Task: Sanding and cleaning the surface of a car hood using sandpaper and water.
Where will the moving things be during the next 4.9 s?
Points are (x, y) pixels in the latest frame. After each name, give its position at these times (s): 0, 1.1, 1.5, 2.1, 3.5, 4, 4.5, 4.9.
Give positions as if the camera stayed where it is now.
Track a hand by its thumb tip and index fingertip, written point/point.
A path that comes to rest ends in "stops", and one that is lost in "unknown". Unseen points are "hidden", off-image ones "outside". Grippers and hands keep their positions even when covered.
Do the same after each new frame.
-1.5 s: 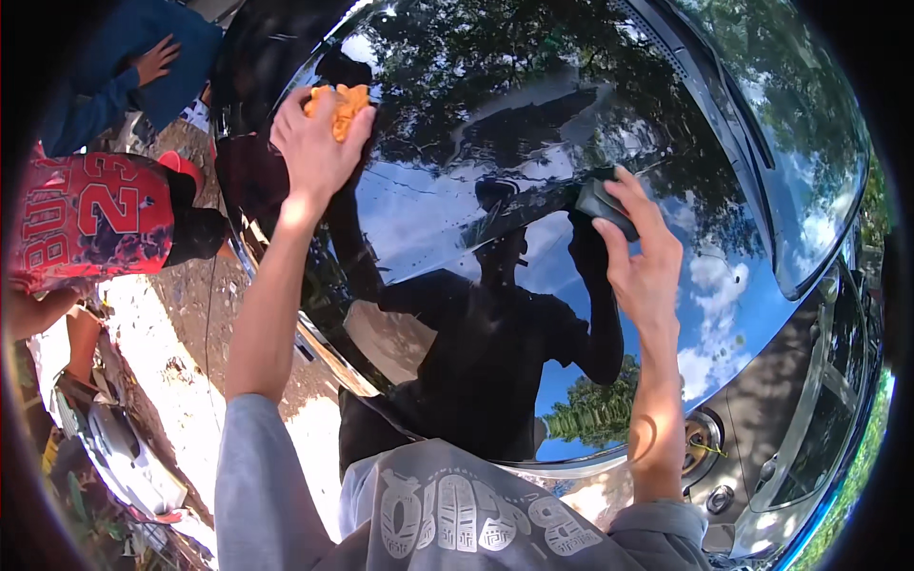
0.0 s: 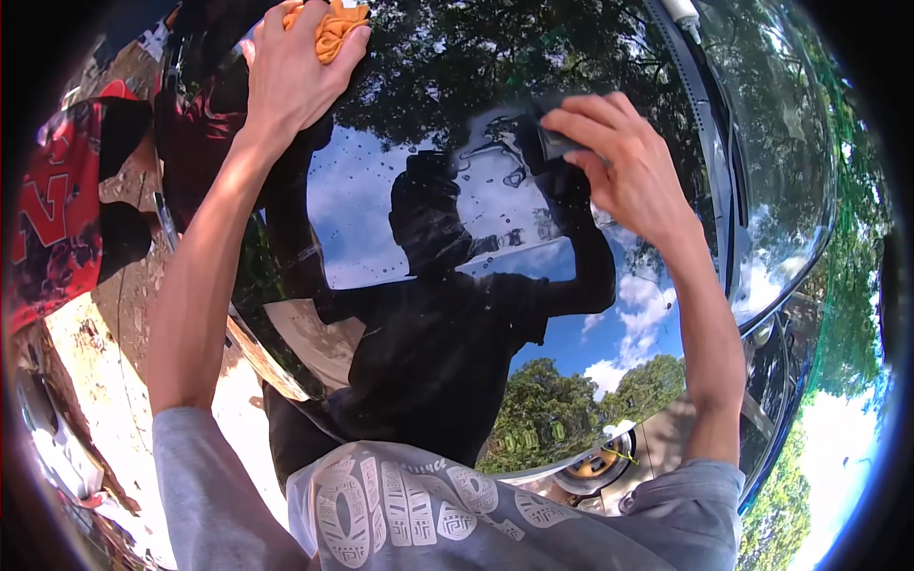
orange cloth: (331, 29) (328, 34) (323, 31) (322, 29) (634, 163) (609, 103) (555, 12) (555, 12)
gray sandpaper sheet: (558, 138) (551, 130) (560, 157) (564, 192) (698, 382) (692, 367) (695, 369) (667, 380)
left hand: (359, 32)/(335, 10) (372, 31)/(343, 12) (369, 26)/(338, 9) (376, 30)/(346, 8) (616, 199)/(624, 166) (563, 25)/outside (622, 158)/(631, 100) (424, 65)/outside
right hand: (582, 146)/(551, 117) (582, 153)/(549, 119) (574, 163)/(546, 127) (557, 178)/(580, 155) (698, 381)/(713, 375) (688, 367)/(707, 355) (697, 377)/(718, 363) (666, 388)/(684, 373)

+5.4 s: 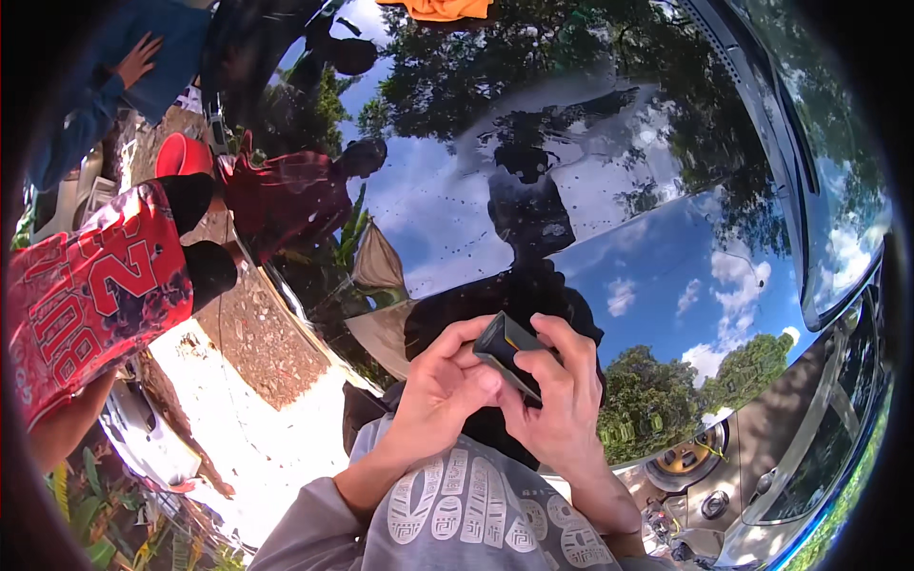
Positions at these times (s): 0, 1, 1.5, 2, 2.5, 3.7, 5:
gray sandpaper sheet: (511, 354) (403, 232) (325, 6) (333, 13) (368, 27) (323, 21) (338, 11)
black rubber sanding block: (511, 354) (661, 524) (689, 428) (694, 263) (609, 92) hidden (445, 154)
left hand: (488, 368)/(499, 320) (348, 251)/(375, 203) (312, 25)/(316, 21) (319, 31)/(321, 26) (331, 25)/(327, 16) (308, 40)/(311, 36) (325, 31)/(326, 29)
right hand: (497, 377)/(516, 350) (646, 507)/(639, 487) (533, 491)/(525, 488) (695, 298)/(712, 282) (605, 113)/(619, 105) (536, 489)/(529, 488) (464, 179)/(463, 145)

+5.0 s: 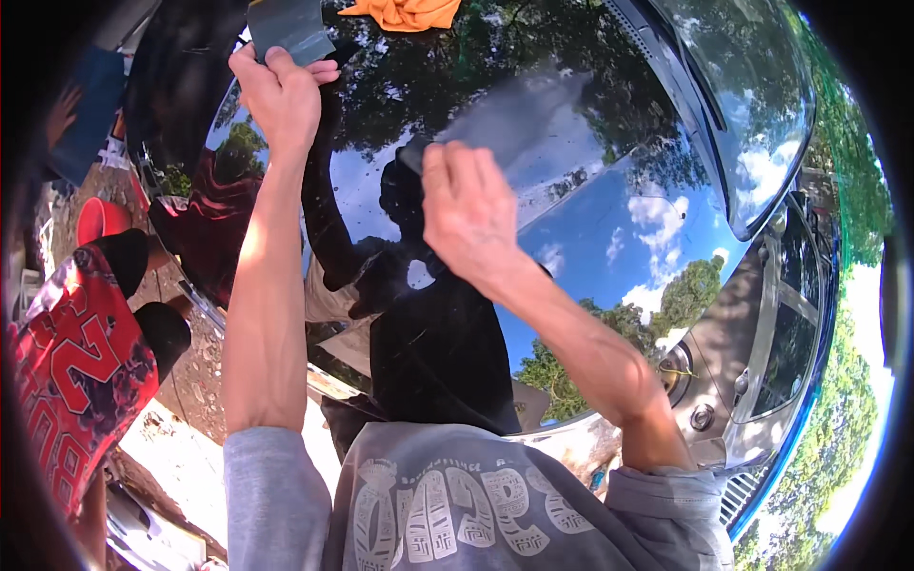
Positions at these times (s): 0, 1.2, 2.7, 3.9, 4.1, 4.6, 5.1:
gray sandpaper sheet: (288, 26) (318, 17) (419, 322) (543, 491) (548, 486) (525, 424) (488, 370)
black rubber sanding block: (417, 157) (694, 287) hidden (527, 497) (531, 492) (492, 429) (492, 361)
left hand: (277, 47)/(274, 46) (306, 40)/(300, 35) (382, 345)/(402, 299) (495, 505)/(529, 465) (503, 498)/(540, 458) (499, 417)/(511, 389) (482, 332)/(491, 320)
right hand: (436, 177)/(435, 146) (686, 310)/(694, 298) (475, 471)/(468, 474) (505, 495)/(535, 508) (511, 489)/(541, 503) (525, 445)/(566, 381) (503, 372)/(516, 352)

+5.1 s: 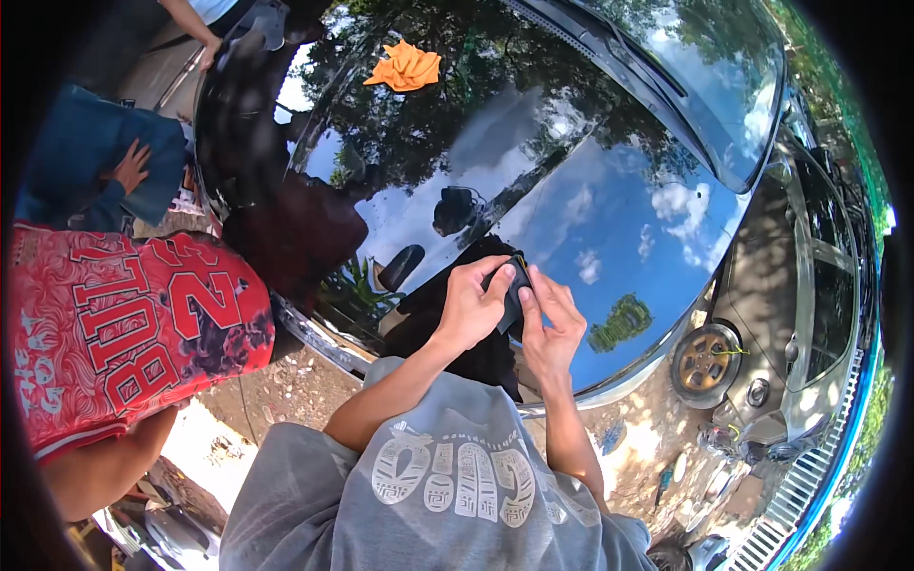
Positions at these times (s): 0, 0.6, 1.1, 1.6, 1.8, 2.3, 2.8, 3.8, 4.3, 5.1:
orange cloth: (404, 67) (404, 67) (404, 67) (404, 67) (404, 67) (404, 67) (404, 67) (518, 133) (532, 137) (374, 81)
gray sandpaper sheet: (514, 293) (504, 273) (523, 284) (518, 327) (506, 325) (472, 315) (519, 261) (541, 209) (525, 175) (502, 138)
left hand: (506, 267)/(513, 261) (503, 243)/(518, 249) (505, 270)/(522, 251) (503, 312)/(514, 294) (487, 314)/(502, 290) (473, 296)/(477, 291) (419, 99)/(402, 84) (508, 140)/(517, 123) (516, 147)/(522, 132) (391, 79)/(374, 49)
right hand: (524, 290)/(528, 270) (489, 325)/(512, 253) (530, 293)/(532, 273) (515, 331)/(524, 313) (497, 333)/(509, 315) (478, 327)/(487, 317) (517, 280)/(525, 275) (538, 214)/(547, 194) (522, 183)/(527, 166) (502, 159)/(504, 143)

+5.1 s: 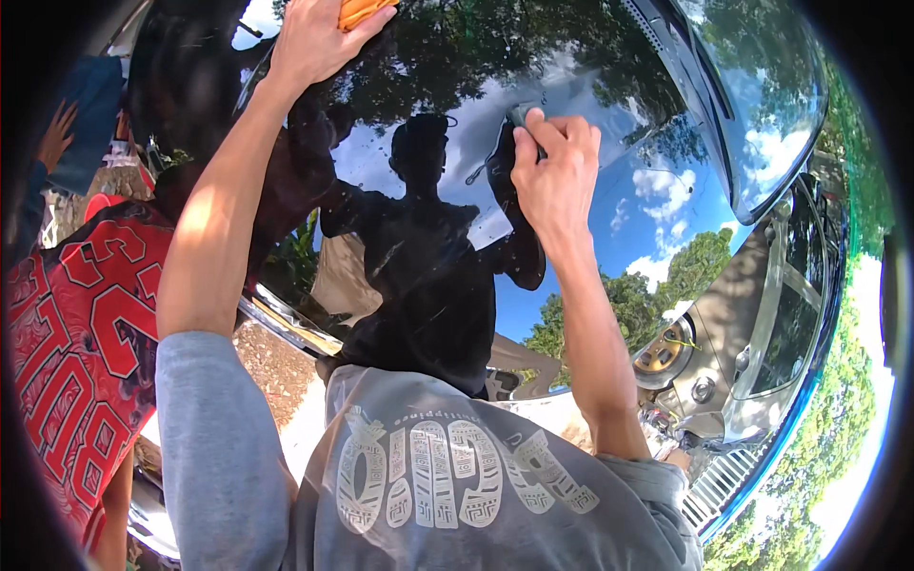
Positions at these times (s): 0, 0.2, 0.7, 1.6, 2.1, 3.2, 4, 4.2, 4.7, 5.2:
orange cloth: (363, 10) (362, 13) hidden hidden hidden hidden (351, 2) (353, 0) (355, 6) outside
gray sandpaper sheet: (530, 123) (530, 126) (542, 119) (547, 124) (544, 144) (541, 156) (545, 116) (517, 83) (550, 142) (506, 110)
right hand: (523, 150)/(530, 130) (526, 146)/(531, 126) (534, 146)/(538, 133) (553, 137)/(536, 123) (537, 143)/(520, 132) (539, 153)/(522, 140) (555, 126)/(535, 113) (547, 118)/(525, 104) (547, 141)/(527, 127) (527, 138)/(504, 125)

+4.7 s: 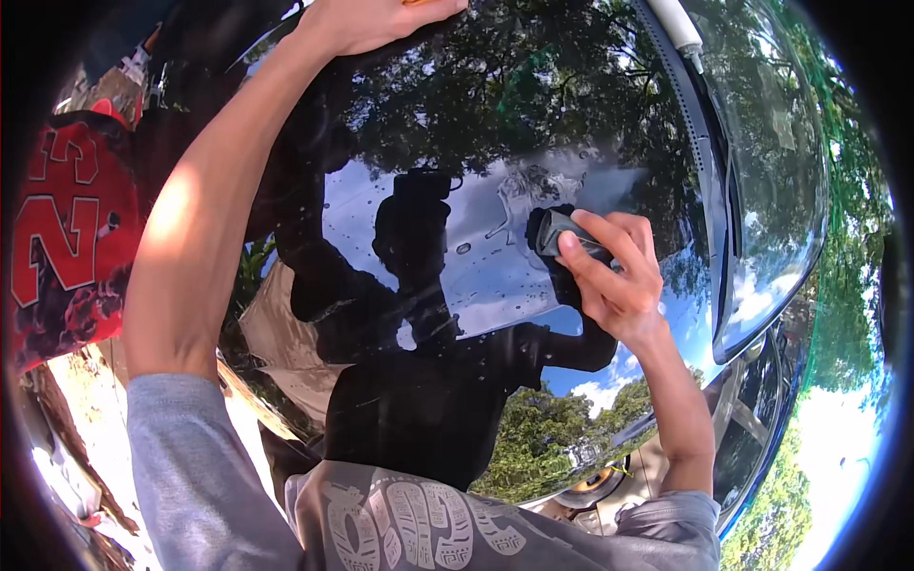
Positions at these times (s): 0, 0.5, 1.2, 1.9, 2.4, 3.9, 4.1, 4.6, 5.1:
orange cloth: (416, 1) outside (443, 214) (461, 137) outside stops
gray sandpaper sheet: (568, 237) (531, 181) (692, 451) (662, 422) (647, 426) (534, 242) (575, 197) (553, 191) (534, 222)
left hand: (465, 2)/outside (455, 8)/outside (456, 224)/(420, 159) (461, 173)/(450, 105) (659, 230)/(654, 129) outside outside outside outside
right hand: (562, 236)/(551, 209) (541, 224)/(525, 197) (683, 459)/(701, 449) (649, 440)/(668, 423) (628, 443)/(650, 423) (521, 250)/(540, 234) (543, 226)/(564, 209) (523, 208)/(546, 195) (521, 229)/(534, 224)

